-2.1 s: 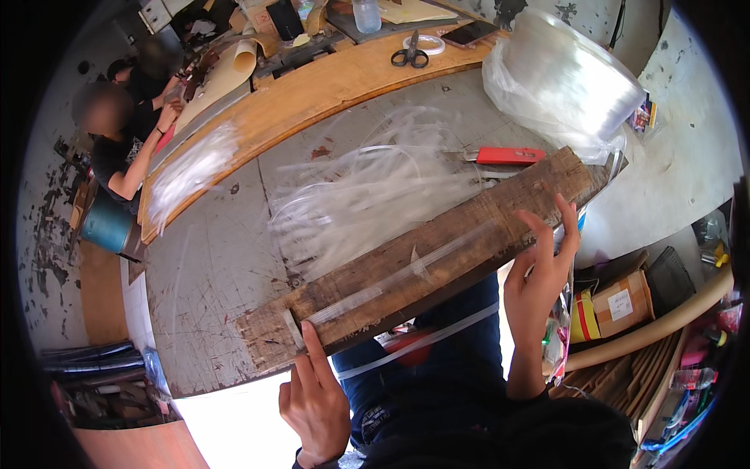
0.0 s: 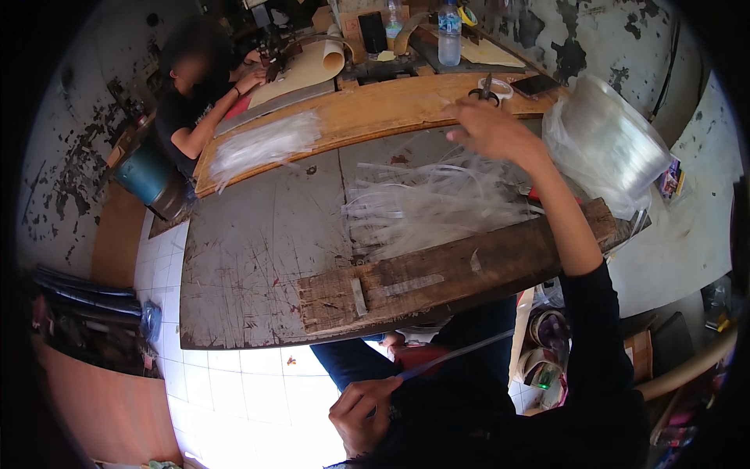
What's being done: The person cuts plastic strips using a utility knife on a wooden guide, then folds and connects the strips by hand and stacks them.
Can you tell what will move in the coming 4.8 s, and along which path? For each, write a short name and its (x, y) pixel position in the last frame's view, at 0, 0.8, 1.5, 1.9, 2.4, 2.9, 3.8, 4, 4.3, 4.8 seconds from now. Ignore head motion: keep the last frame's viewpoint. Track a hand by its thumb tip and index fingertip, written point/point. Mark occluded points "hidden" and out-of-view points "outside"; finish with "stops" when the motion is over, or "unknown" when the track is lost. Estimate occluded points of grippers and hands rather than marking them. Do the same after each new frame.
long clear plastic strip: (451, 355) (438, 355) (417, 341) (381, 295) (389, 293) (386, 291) (400, 329) (405, 330) (407, 335) (394, 320)
left hand: (380, 392)/(392, 378) (428, 359)/(402, 338) (409, 347)/(397, 350) (368, 331)/(359, 325) (365, 328)/(362, 322) (361, 330)/(359, 327) (405, 340)/(377, 321) (402, 343)/(382, 332) (404, 347)/(388, 338) (388, 329)/(374, 323)
right hand: (457, 139)/(448, 116) (452, 365)/(446, 344) (433, 327)/(424, 321) (392, 293)/(391, 289) (395, 287)/(396, 286) (394, 292)/(392, 288) (415, 336)/(405, 320) (423, 340)/(413, 323) (424, 349)/(412, 324) (403, 315)/(403, 305)

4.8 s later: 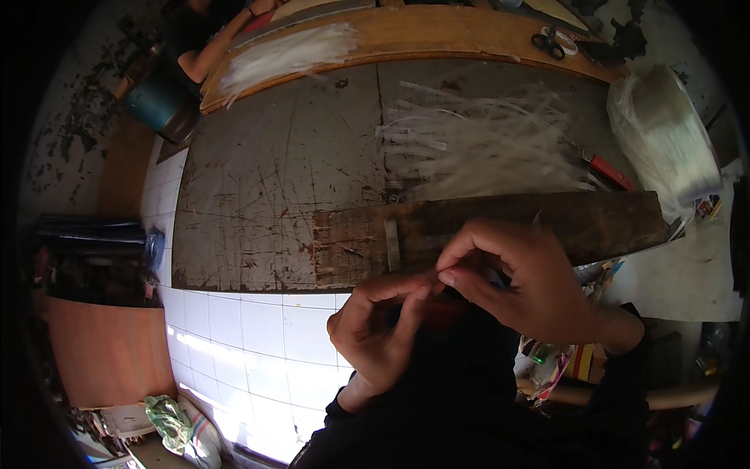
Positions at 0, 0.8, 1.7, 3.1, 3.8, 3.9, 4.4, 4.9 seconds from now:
long clear plastic strip: (436, 278) (414, 242) (405, 245) (523, 240) (520, 241) (519, 242) (523, 241) (509, 247)
left hand: (424, 286)/(410, 277) (362, 263)/(377, 252) (373, 269)/(392, 254) (353, 292)/(381, 266) (345, 292)/(378, 269) (346, 291)/(378, 273) (351, 277)/(376, 279) (567, 271)/(583, 240)
right hand: (451, 275)/(454, 262) (424, 237)/(428, 240) (415, 239)/(417, 235) (612, 232)/(607, 228) (611, 237)/(601, 234) (610, 239)/(601, 235) (613, 250)/(608, 239) (615, 247)/(608, 237)

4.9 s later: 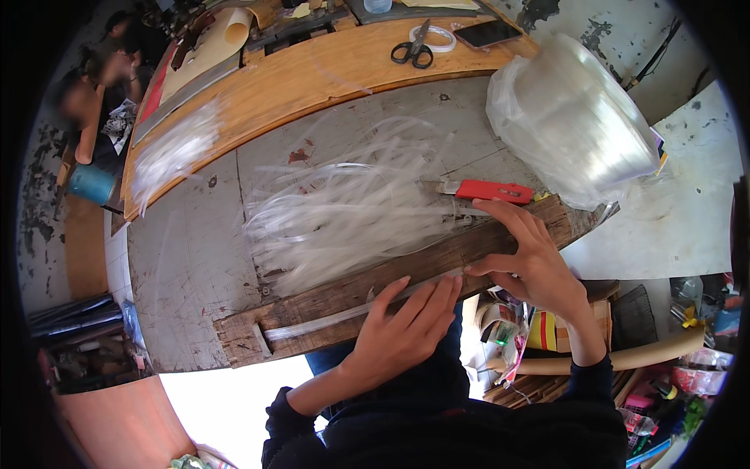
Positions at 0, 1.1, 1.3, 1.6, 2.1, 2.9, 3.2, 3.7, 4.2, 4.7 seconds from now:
red utility knife: (489, 190) (552, 153) (504, 294) (481, 303) (487, 305) (481, 308) (540, 306) (524, 159) hidden hidden
long clear plastic strip: (366, 308) (372, 306) (373, 309) (373, 309) (374, 313) (364, 315) (355, 317) (220, 373) hidden hidden
left hand: (435, 315)/(446, 285) (444, 297)/(459, 277) (445, 300)/(461, 278) (445, 300)/(460, 278) (449, 302)/(461, 283) (450, 299)/(460, 278) (447, 304)/(466, 281) (213, 314)/(207, 308) (352, 222)/(348, 165) (306, 208)/(314, 176)
right hand: (499, 274)/(482, 271) (537, 175)/(540, 145) (498, 303)/(504, 285) (480, 313)/(489, 314) (477, 312)/(489, 319) (477, 318)/(483, 330) (529, 295)/(538, 291) (501, 160)/(506, 145) (383, 104)/(391, 86) (334, 145)/(326, 136)

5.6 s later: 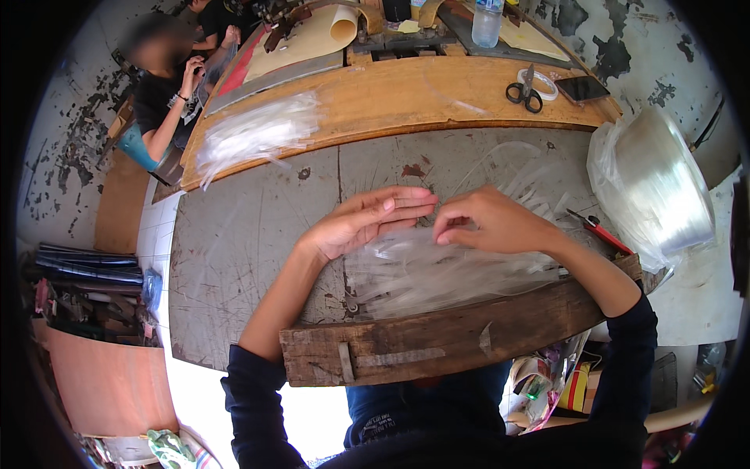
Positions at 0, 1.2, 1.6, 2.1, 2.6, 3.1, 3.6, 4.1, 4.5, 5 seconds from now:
bunch of cut clear plastic strips: (436, 238) (423, 195) (417, 199) (428, 210) (434, 215) (428, 193) (422, 195) (418, 211) (355, 155) (306, 139)
left hand: (398, 201)/(428, 196) (404, 197)/(404, 176) (396, 201)/(403, 183) (232, 207)/(230, 197) (200, 130)/(195, 125) (380, 241)/(396, 213) (395, 203)/(400, 179) (402, 206)/(406, 195) (281, 139)/(291, 141) (273, 88)/(281, 100)
right hand: (444, 242)/(448, 236) (438, 198)/(443, 201) (431, 203)/(439, 204) (435, 205)/(442, 205) (437, 213)/(442, 212) (437, 186)/(438, 188) (439, 193)/(442, 192) (429, 209)/(432, 211) (442, 197)/(440, 200) (445, 194)/(439, 205)

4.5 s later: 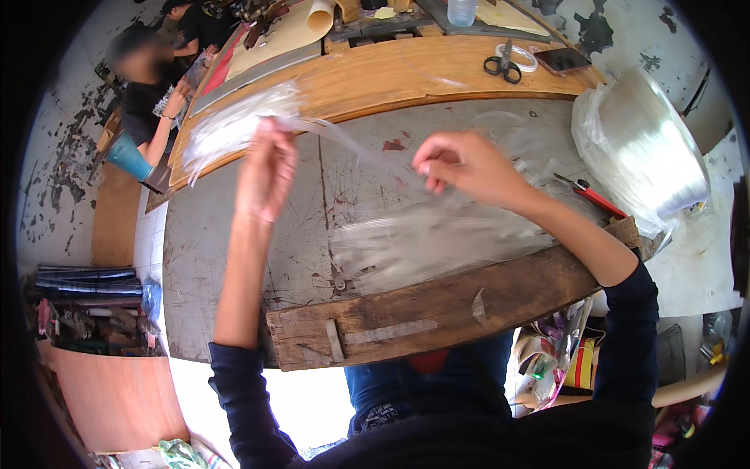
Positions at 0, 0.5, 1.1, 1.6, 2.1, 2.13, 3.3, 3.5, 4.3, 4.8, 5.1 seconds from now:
bunch of cut clear plastic strips: (334, 134) (283, 119) (373, 158) (313, 118) (365, 156) (375, 153) (236, 156) (255, 146) (320, 141) (282, 125) (254, 118)
left hand: (260, 124)/(270, 125) (249, 74)/(257, 84) (339, 109)/(394, 106) (242, 84)/(241, 102) (375, 100)/(383, 118) (384, 107)/(392, 125) (159, 83)/(159, 82) (219, 71)/(228, 77) (307, 79)/(328, 67) (237, 66)/(260, 41) (191, 69)/(196, 79)
right hand: (423, 167)/(422, 171) (425, 164)/(421, 176) (439, 100)/(415, 75) (434, 200)/(408, 188) (415, 147)/(417, 143) (414, 145)/(417, 143) (446, 178)/(447, 174) (437, 143)/(439, 150) (405, 191)/(414, 195) (405, 177)/(418, 192) (422, 166)/(420, 166)

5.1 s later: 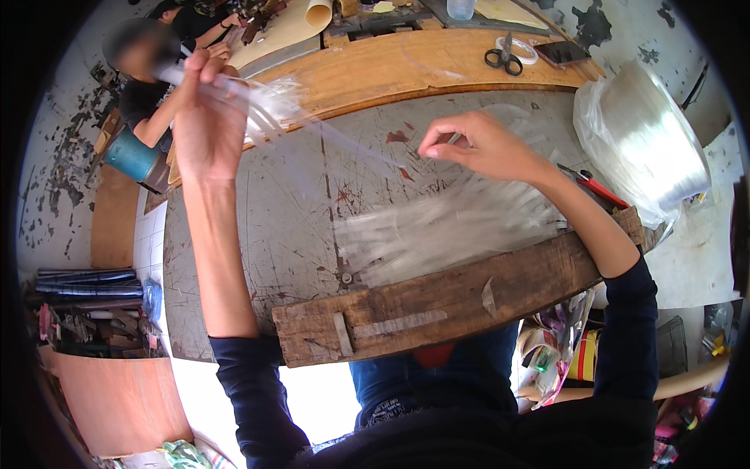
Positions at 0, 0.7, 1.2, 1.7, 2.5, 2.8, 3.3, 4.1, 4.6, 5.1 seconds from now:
bunch of cut clear plastic strips: (255, 110) (281, 128) (332, 147) (343, 146) (294, 120) (279, 118) (358, 152) (330, 146) (329, 131) (373, 157)
left hand: (190, 61)/(196, 71) (224, 56)/(255, 57) (337, 75)/(354, 89) (350, 71)/(369, 93) (250, 57)/(268, 60) (224, 54)/(247, 47) (371, 73)/(398, 86) (334, 49)/(366, 70) (289, 56)/(318, 81) (398, 95)/(418, 103)
right hand: (427, 157)/(425, 157) (441, 151)/(446, 151) (425, 133)/(423, 135) (420, 136)/(417, 136) (449, 205)/(443, 197) (454, 197)/(452, 195) (432, 126)/(425, 122) (441, 135)/(437, 120) (449, 138)/(448, 134) (411, 132)/(414, 136)

